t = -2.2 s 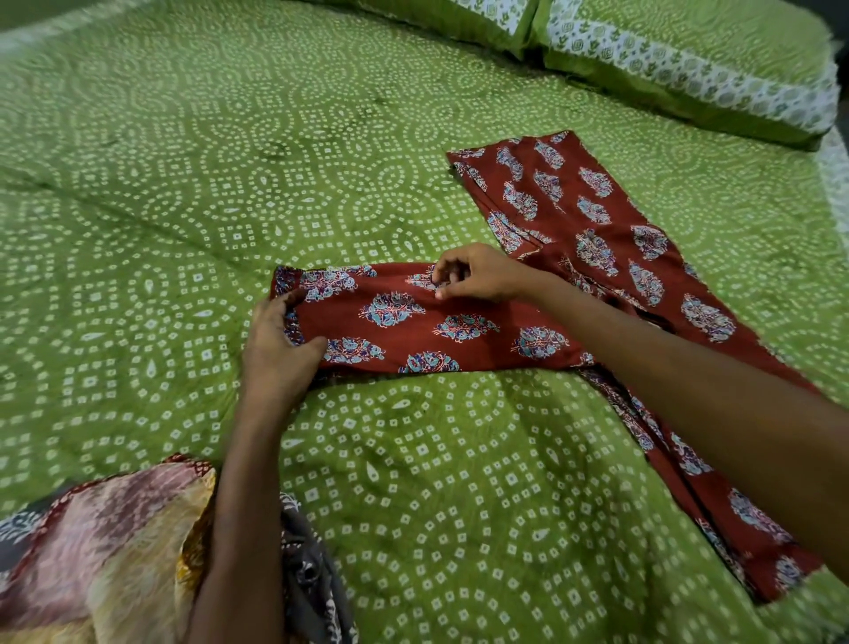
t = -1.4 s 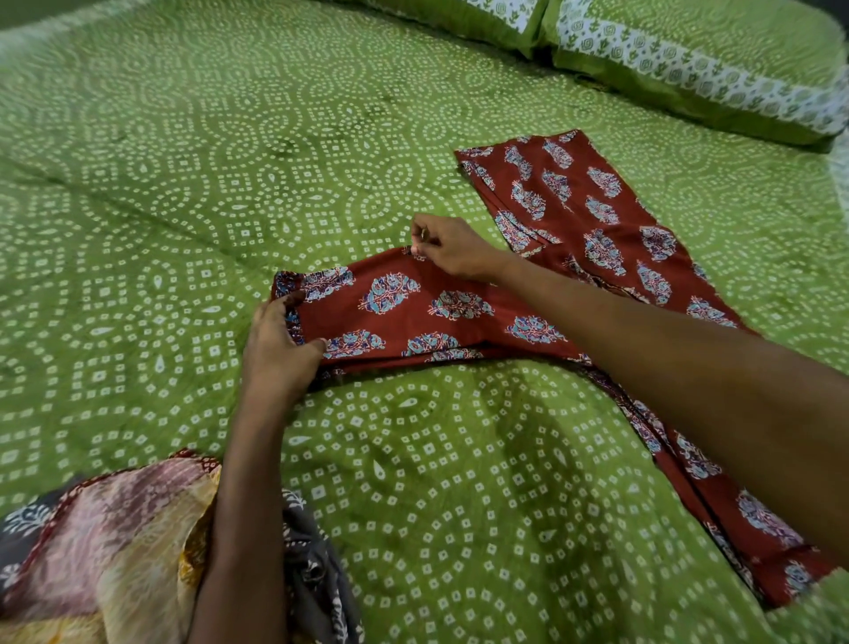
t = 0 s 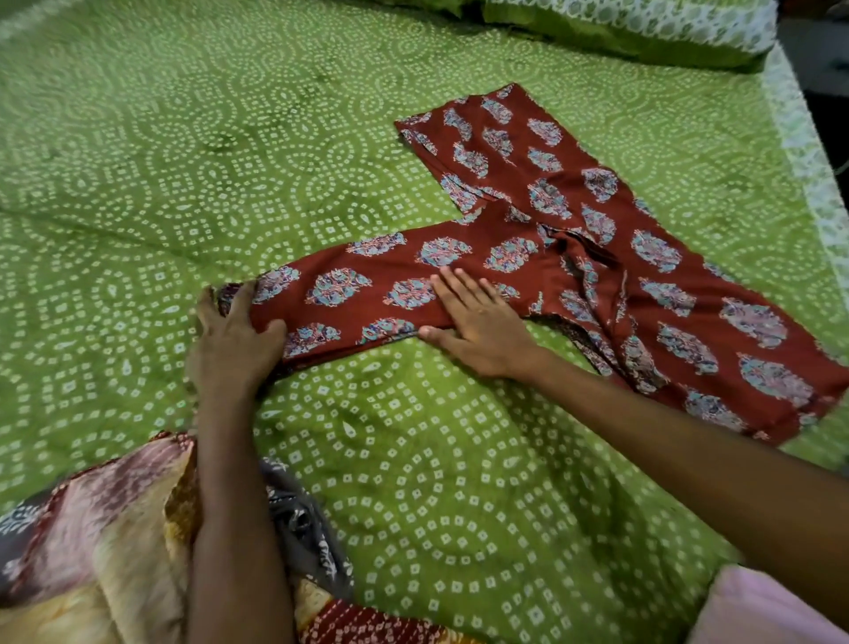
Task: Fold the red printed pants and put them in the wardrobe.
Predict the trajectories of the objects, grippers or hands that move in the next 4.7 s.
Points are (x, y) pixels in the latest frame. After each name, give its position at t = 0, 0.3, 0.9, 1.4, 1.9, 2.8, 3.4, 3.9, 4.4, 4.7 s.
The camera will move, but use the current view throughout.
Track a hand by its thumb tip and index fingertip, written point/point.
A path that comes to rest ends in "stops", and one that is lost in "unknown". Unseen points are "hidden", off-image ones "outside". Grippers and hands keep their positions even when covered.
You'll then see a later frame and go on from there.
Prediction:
red printed pants: (570, 259) (588, 256) (619, 259) (649, 264) (674, 265) (587, 256) (558, 250) (544, 258) (554, 265) (562, 261)
left hand: (275, 319)/(244, 272) (277, 319)/(246, 280) (693, 397)/(675, 402) (700, 459)/(676, 429) (770, 493)/(748, 469) (563, 221)/(565, 225) (436, 132)/(434, 149) (418, 132)/(382, 127) (451, 185)/(431, 182) (468, 200)/(468, 186)
right hand: (417, 328)/(433, 273) (505, 362)/(521, 307) (730, 410)/(711, 389) (833, 372)/(815, 354) outside (635, 281)/(620, 283) (621, 284)/(619, 282) (621, 278)/(617, 281) (606, 278)/(610, 273) (577, 317)/(582, 305)

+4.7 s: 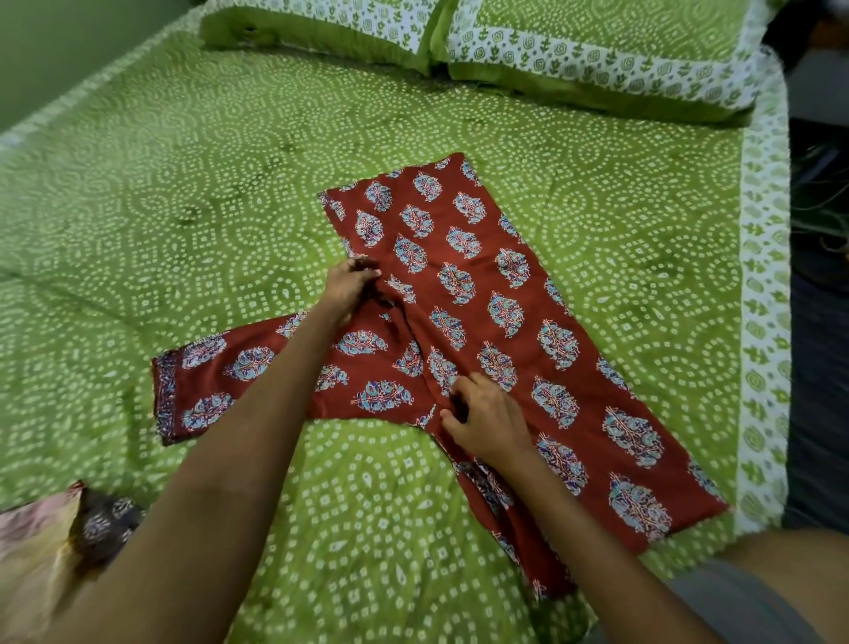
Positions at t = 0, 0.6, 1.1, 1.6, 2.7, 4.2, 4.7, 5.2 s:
red printed pants: (451, 345) (448, 346) (460, 339) (463, 360) (457, 344) (473, 353) (480, 347) (479, 357)
left hand: (379, 278)/(377, 266) (430, 293)/(416, 261) (499, 379)/(464, 339) (590, 589)/(570, 555) (397, 293)/(386, 260) (432, 399)/(390, 366) (422, 413)/(415, 376) (429, 399)/(403, 356)
right hand: (443, 407)/(456, 393) (475, 387)/(478, 360) (547, 400)/(579, 360) (611, 455)/(632, 386) (561, 397)/(584, 360) (515, 317)/(540, 313) (556, 323)/(587, 304) (546, 337)/(570, 323)

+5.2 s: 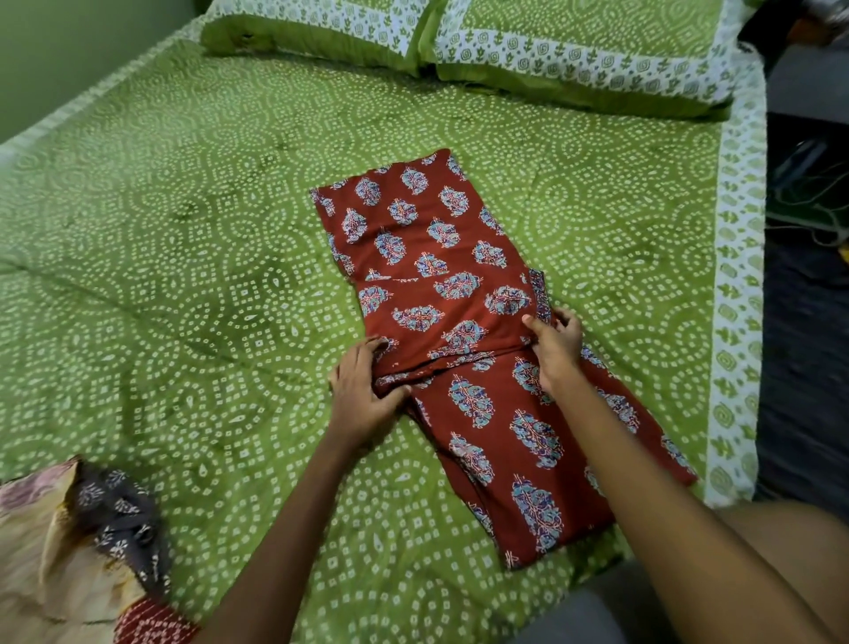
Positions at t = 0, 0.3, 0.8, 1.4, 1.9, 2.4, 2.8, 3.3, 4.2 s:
red printed pants: (458, 339) (458, 335) (461, 335) (455, 332) (461, 334) (473, 345) (477, 345) (463, 314) (439, 298)
left hand: (406, 376)/(384, 338) (390, 278)/(363, 264) (365, 291)/(351, 282) (453, 338)/(409, 294) (449, 360)/(415, 320) (507, 546)/(526, 492) (532, 554)/(523, 485) (447, 403)/(458, 398) (402, 385)/(398, 382)
right hand: (523, 320)/(547, 308) (525, 313)/(542, 307) (534, 301)/(555, 286) (477, 296)/(491, 264) (540, 321)/(565, 289) (604, 455)/(575, 416) (655, 480)/(614, 433) (580, 342)/(581, 341) (541, 393)/(541, 384)

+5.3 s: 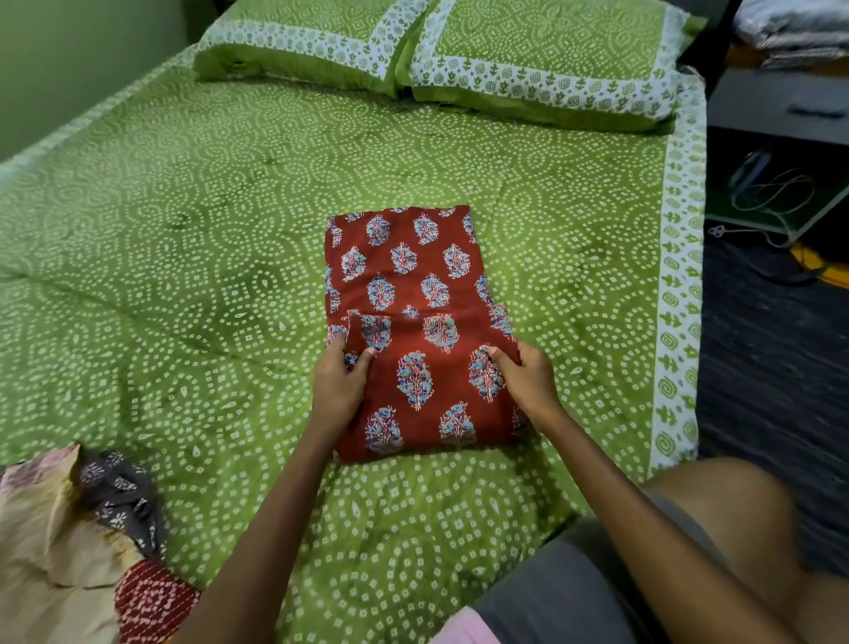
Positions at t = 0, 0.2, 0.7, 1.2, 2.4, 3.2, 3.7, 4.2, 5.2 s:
red printed pants: (414, 332) (414, 335) (413, 335) (416, 346) (415, 349) (413, 349) (411, 291) (407, 343) (409, 360)
left hand: (369, 350)/(356, 334) (371, 356)/(350, 346) (358, 435)/(344, 450) (347, 439)/(329, 437) (328, 390)/(359, 348) (357, 394)/(384, 371) (357, 315)/(352, 317) (339, 365)/(338, 375) (331, 342)/(347, 354)
right hand: (488, 350)/(492, 363) (488, 367)/(490, 373) (500, 429)/(524, 427) (524, 457)/(540, 470) (528, 389)/(512, 353) (506, 416)/(478, 378) (484, 316)/(491, 320) (492, 358)/(489, 367) (477, 342)/(486, 353)

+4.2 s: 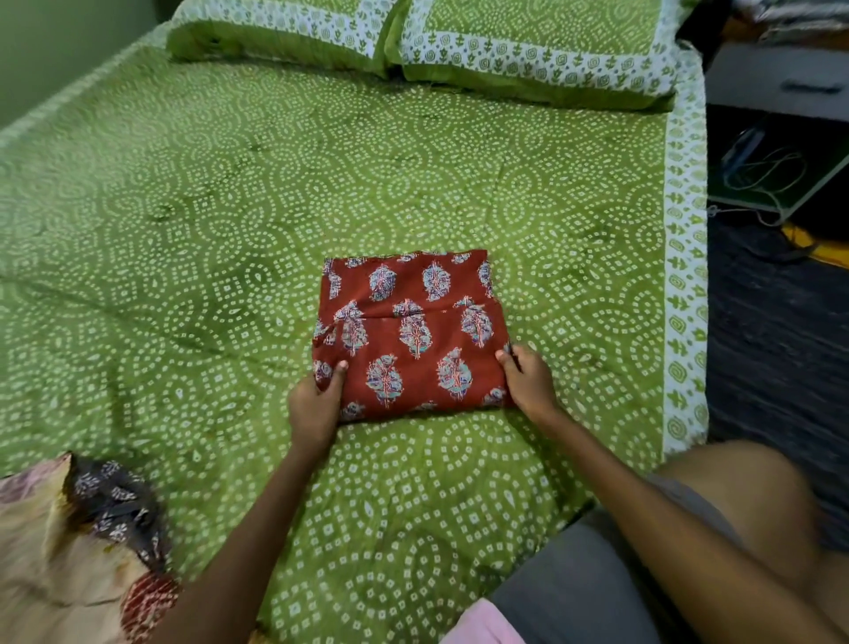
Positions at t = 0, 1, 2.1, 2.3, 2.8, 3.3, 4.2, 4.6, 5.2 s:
red printed pants: (411, 335) (415, 352) (417, 355) (417, 354) (415, 356) (417, 356) (423, 360) (429, 383) (421, 391)
left hand: (342, 360)/(340, 370) (334, 336)/(349, 348) (409, 365)/(383, 327) (379, 320)/(368, 292) (332, 282)/(318, 278) (418, 327)/(416, 305) (374, 299)/(360, 283) (347, 395)/(360, 371) (337, 428)/(350, 404)
right hand: (500, 348)/(495, 356) (485, 332)/(493, 342) (421, 362)/(440, 324) (422, 351)/(446, 317) (420, 350)/(445, 315) (407, 336)/(403, 311) (463, 286)/(463, 270) (524, 349)/(508, 347) (527, 399)/(513, 399)

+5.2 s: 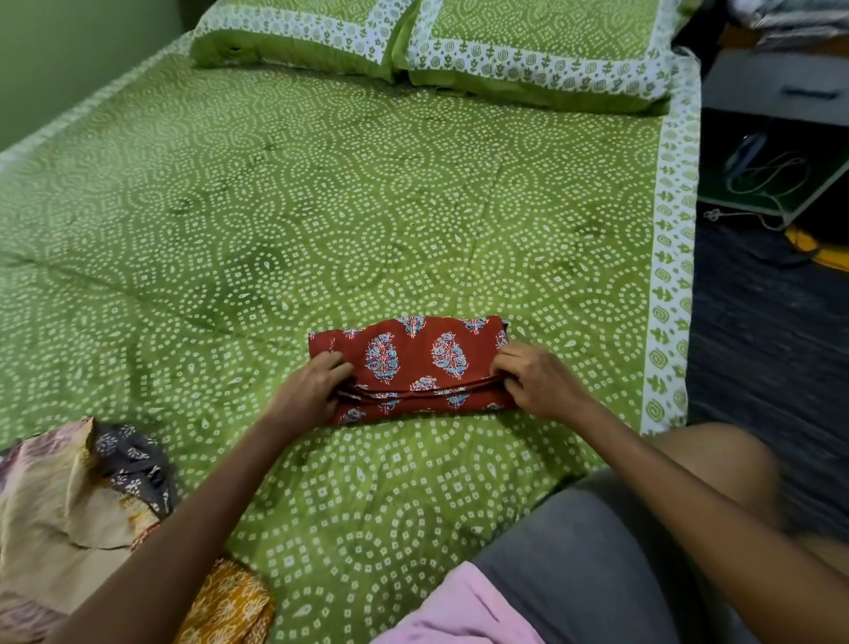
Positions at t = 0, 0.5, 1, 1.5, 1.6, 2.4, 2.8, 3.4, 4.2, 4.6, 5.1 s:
red printed pants: (414, 369) (414, 368) (408, 368) (413, 344) (415, 324) (429, 340) (432, 340) (428, 339) (632, 300) outside outside
left hand: (335, 401)/(348, 380) (411, 292)/(419, 277) (388, 387)/(375, 334) (348, 345)/(355, 336) (353, 302)/(355, 294) (349, 325)/(330, 317) (432, 332)/(419, 299) (391, 322)/(382, 334) (562, 291)/(548, 279) outside/(840, 77) outside
right hand: (513, 380)/(500, 379) (452, 303)/(447, 290) (438, 390)/(460, 333) (491, 348)/(483, 335) (489, 299)/(489, 289) (505, 315)/(524, 293) (447, 325)/(473, 292) (478, 320)/(499, 331) (686, 299)/(692, 287) outside outside

